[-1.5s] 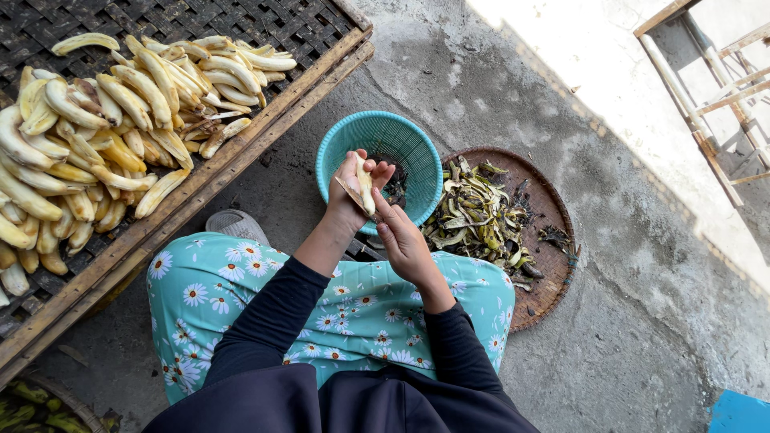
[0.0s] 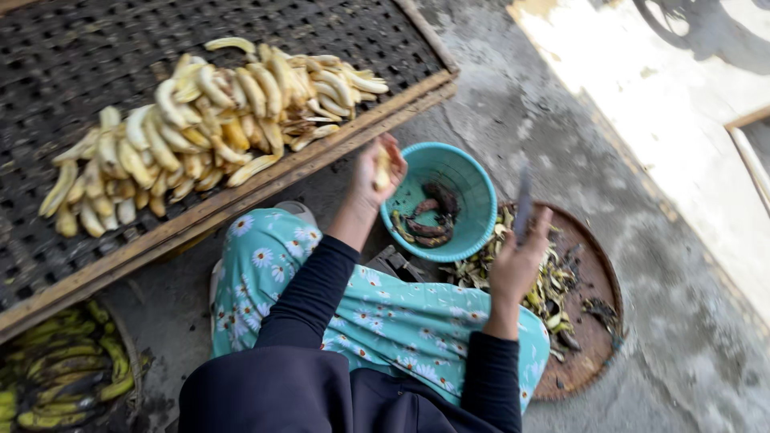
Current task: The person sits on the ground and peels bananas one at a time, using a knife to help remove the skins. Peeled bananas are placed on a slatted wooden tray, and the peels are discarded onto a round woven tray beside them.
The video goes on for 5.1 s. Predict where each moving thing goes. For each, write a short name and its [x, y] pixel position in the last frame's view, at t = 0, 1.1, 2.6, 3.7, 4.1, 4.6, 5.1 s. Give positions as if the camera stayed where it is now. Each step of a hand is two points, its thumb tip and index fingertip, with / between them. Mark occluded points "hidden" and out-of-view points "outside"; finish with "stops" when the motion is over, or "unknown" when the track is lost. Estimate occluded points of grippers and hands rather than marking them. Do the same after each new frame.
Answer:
kitchen knife: [522, 207] [553, 235] hidden [437, 230] [421, 211] [430, 210] [472, 204]
banana with dark mottled skin: hidden hidden [382, 168] [392, 175] [409, 200] [418, 198] [447, 226]
left hand: [376, 134]/[386, 137] [418, 201]/[422, 201] [393, 170]/[386, 152] [398, 175]/[393, 174] [422, 198]/[404, 187] [429, 208]/[409, 183] [441, 225]/[457, 226]
right hand: [510, 233]/[548, 211] [537, 256]/[566, 246] [426, 259]/[420, 251] [438, 241]/[440, 228] [428, 233]/[447, 202] [434, 229]/[445, 211] [476, 228]/[475, 217]

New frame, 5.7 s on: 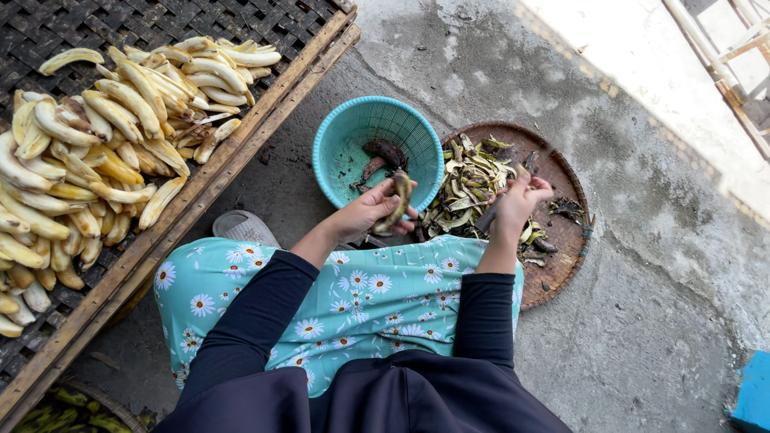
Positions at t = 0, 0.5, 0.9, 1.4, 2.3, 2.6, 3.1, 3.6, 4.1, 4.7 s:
kitchen knife: [493, 210] [386, 182] [367, 174] [418, 174] [456, 170] [421, 163] [441, 173] [432, 171] [498, 169] [450, 164]
banana with dark mottled skin: [396, 202] [376, 174] [376, 174] [371, 176] [381, 174] [395, 185] [405, 185] [390, 182] [369, 168] [369, 167]
left hand: [397, 200]/[410, 185] [383, 176]/[372, 158] [380, 175]/[372, 159] [382, 177]/[373, 161] [382, 170]/[385, 157] [396, 192]/[399, 178] [391, 182]/[396, 172] [372, 172]/[386, 177] [369, 164]/[373, 151] [360, 162]/[363, 153]
right hand: [527, 172]/[531, 173] [397, 200]/[402, 161] [383, 204]/[380, 171] [429, 174]/[411, 170] [443, 174]/[446, 157] [405, 180]/[407, 176] [430, 172]/[424, 179] [420, 176]/[412, 181] [468, 172]/[480, 165] [427, 173]/[425, 172]

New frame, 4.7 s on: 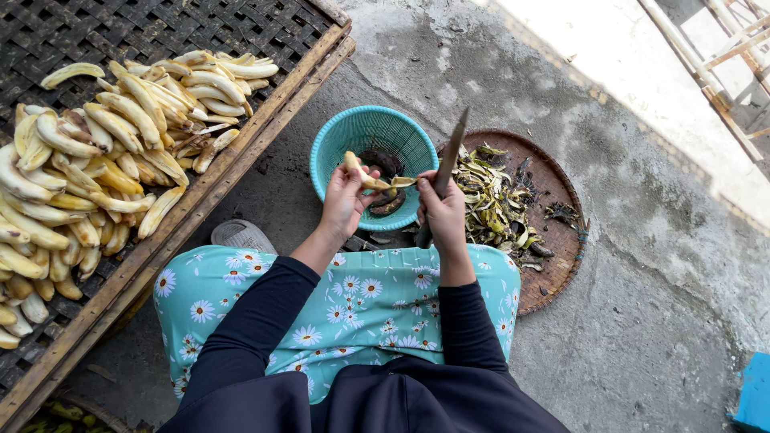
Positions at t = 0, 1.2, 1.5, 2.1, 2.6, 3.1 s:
kitchen knife: [444, 171] [324, 205] [322, 206] [328, 203] [332, 191] [336, 184]
banana with dark mottled skin: [365, 176] [340, 182] [339, 186] [326, 181] [343, 188] [350, 192]
left hand: [356, 170]/[359, 162] [325, 154]/[335, 153] [326, 155]/[335, 157] [300, 149]/[312, 149] [319, 150]/[332, 152] [330, 156]/[340, 162]
right hand: [422, 180]/[420, 179] [353, 227]/[341, 191] [351, 228]/[340, 192] [352, 226]/[342, 191] [359, 217]/[353, 186] [362, 212]/[356, 177]

